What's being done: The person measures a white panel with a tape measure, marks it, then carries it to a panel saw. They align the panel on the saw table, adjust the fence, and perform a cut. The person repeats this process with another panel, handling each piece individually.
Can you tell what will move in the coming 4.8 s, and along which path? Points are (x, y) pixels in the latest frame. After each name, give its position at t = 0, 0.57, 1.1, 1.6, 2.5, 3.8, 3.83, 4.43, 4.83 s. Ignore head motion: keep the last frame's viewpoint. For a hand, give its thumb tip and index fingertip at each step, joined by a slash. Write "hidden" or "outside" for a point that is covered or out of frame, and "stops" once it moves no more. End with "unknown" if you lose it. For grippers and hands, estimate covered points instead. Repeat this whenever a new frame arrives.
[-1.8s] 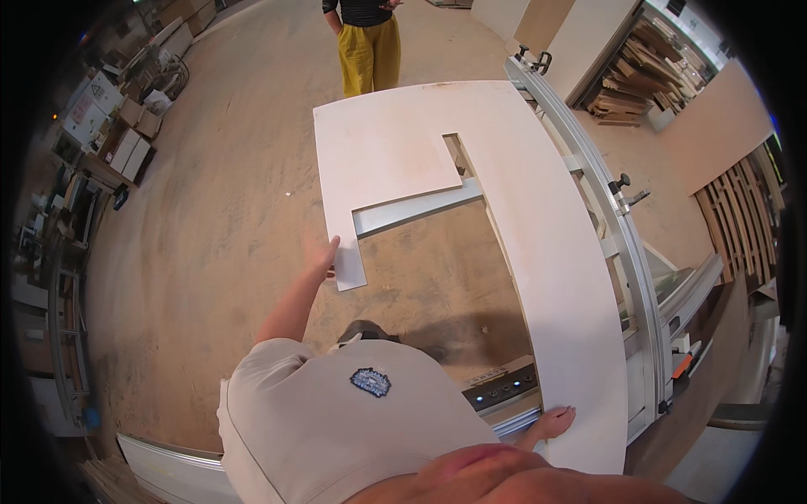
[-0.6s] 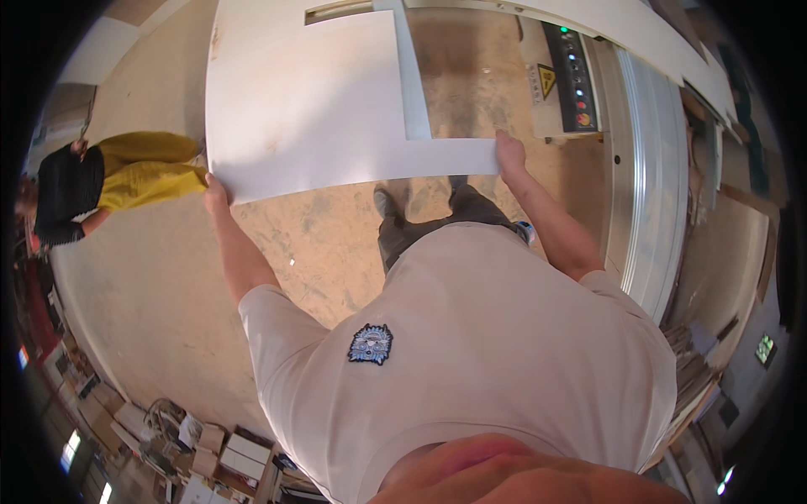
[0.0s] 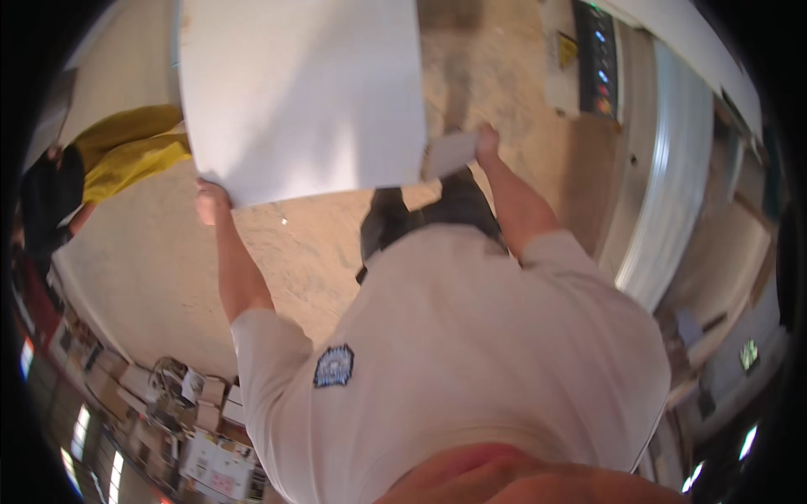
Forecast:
large white notched panel: (303, 88) outside outside outside outside outside outside outside outside
small white offcut strip: (450, 154) (483, 248) (632, 434) hidden hidden hidden hidden hidden hidden
left hand: (202, 178)/(211, 194) (258, 94)/(259, 96) (327, 113)/(309, 100) (446, 190)/(451, 184) (495, 70)/(496, 71) outside outside outside outside
right hand: (496, 123)/(489, 134) (528, 257)/(529, 254) (627, 428)/(626, 422) (540, 271)/(539, 253) (647, 23)/(650, 15) (646, 14)/(645, 12) (646, 13)/(646, 12) outside (709, 70)/(711, 77)

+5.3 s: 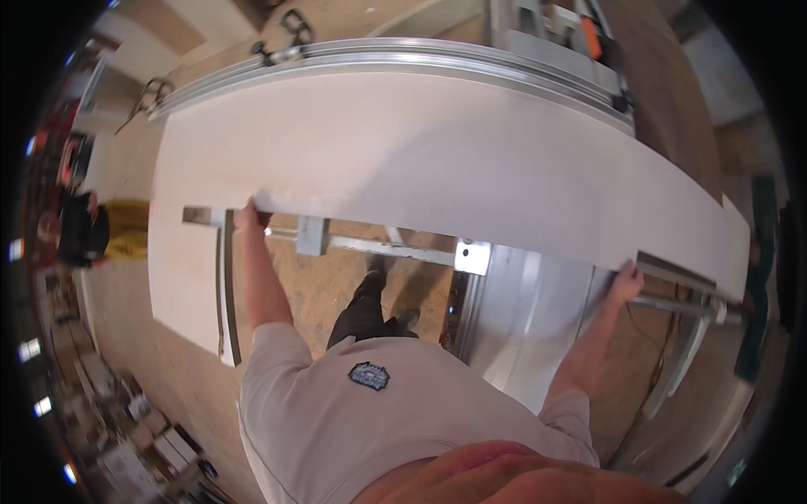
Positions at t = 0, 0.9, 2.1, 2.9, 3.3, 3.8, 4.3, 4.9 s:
large white notched panel: (378, 151) (454, 158) (349, 147) (337, 136) (361, 134) (356, 122) (350, 119) (520, 134)
saw sliding table with crosscut fence: (530, 328) (530, 328) (530, 328) (489, 357) (556, 366) (543, 373) (535, 394) (530, 410)
left hand: (250, 197)/(260, 197) (232, 189)/(245, 189) (246, 188)/(252, 189) (282, 225)/(297, 208) (277, 219)/(299, 201) (279, 220)/(301, 200) (278, 217)/(303, 196) (419, 258)/(411, 264)
right hand: (630, 260)/(634, 265) (620, 262)/(620, 260) (531, 217)/(536, 205) (508, 194)/(513, 184) (508, 190)/(512, 182) (508, 189)/(512, 182) (440, 241)/(447, 225) (607, 445)/(608, 437)

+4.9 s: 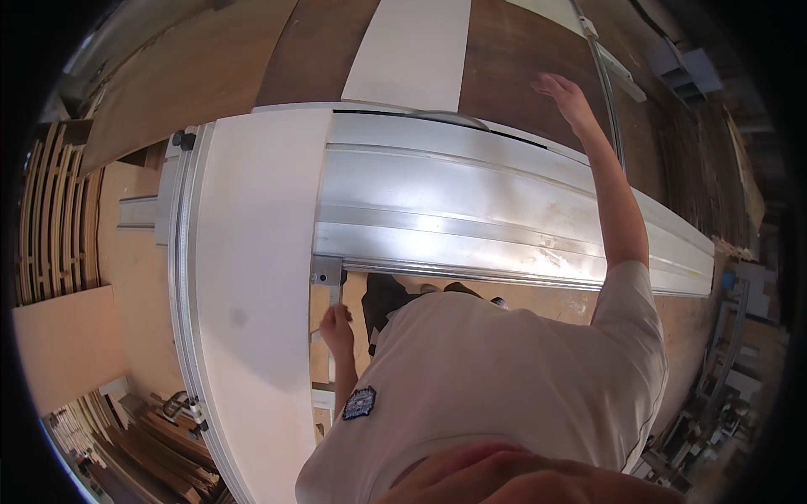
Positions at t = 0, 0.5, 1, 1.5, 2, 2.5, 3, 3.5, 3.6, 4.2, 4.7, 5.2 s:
rectangular white panel piece: (410, 48) (435, 58) (498, 38) (614, 186) (674, 302) (728, 319) (732, 328) (740, 268) (744, 253) (753, 177) (741, 167) (736, 168)
saw sliding table with crosscut fence: (467, 202) (644, 239) stops
left hand: (336, 307)/(344, 313) (397, 81)/(378, 73) (462, 29)/(442, 49) (584, 179)/(566, 187) (637, 242)/(634, 243) (704, 285)/(702, 283) (719, 304)/(716, 302) (742, 262)/(740, 254) (749, 252)/(747, 244) (765, 183)/(762, 176) (739, 146)/(736, 144) (733, 147)/(729, 143)
right hand: (540, 79)/(534, 76) (470, 82)/(474, 89) (541, 60)/(543, 72) (657, 210)/(654, 220) (686, 322)/(681, 329) (692, 396)/(691, 390) (712, 382)/(710, 379) (656, 407)/(654, 409) (656, 402)/(654, 404) (709, 311)/(707, 311) (701, 286)/(699, 289) (694, 276)/(691, 276)

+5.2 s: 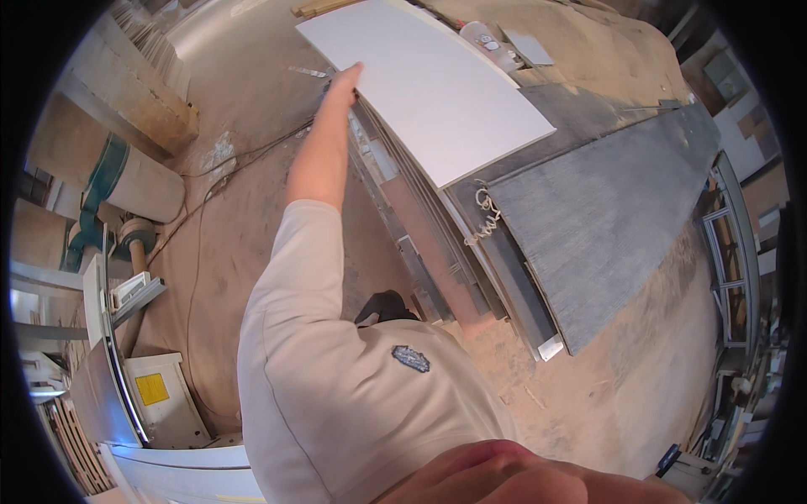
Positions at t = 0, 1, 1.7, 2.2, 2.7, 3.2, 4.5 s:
rip fence with red handle: (134, 295) (134, 295) (134, 295) (118, 285) (82, 308) (102, 302) (98, 306)
left hand: (363, 63)/(360, 68) (211, 186)/(222, 189) (166, 306)/(175, 311) (144, 296)/(154, 292) (51, 309)/(59, 302) (128, 297)/(131, 314) (110, 304)/(109, 312)
right hand: (488, 393)/(487, 393) (233, 111)/(237, 101) (152, 237)/(152, 242) (117, 264)/(110, 281) (52, 295)/(48, 304) (49, 308)/(52, 309) (91, 291)/(94, 295)

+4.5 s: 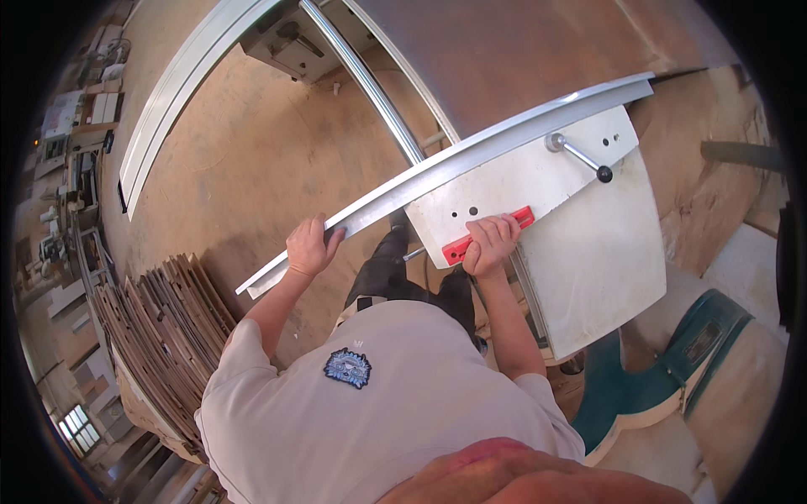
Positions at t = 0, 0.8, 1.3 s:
rip fence with red handle: (498, 183) (484, 147) (473, 146)
left hand: (338, 232)/(323, 216) (372, 306)/(375, 291) (337, 292)/(344, 278)
right hand: (473, 240)/(472, 226) (469, 195)/(468, 192) (479, 196)/(477, 185)

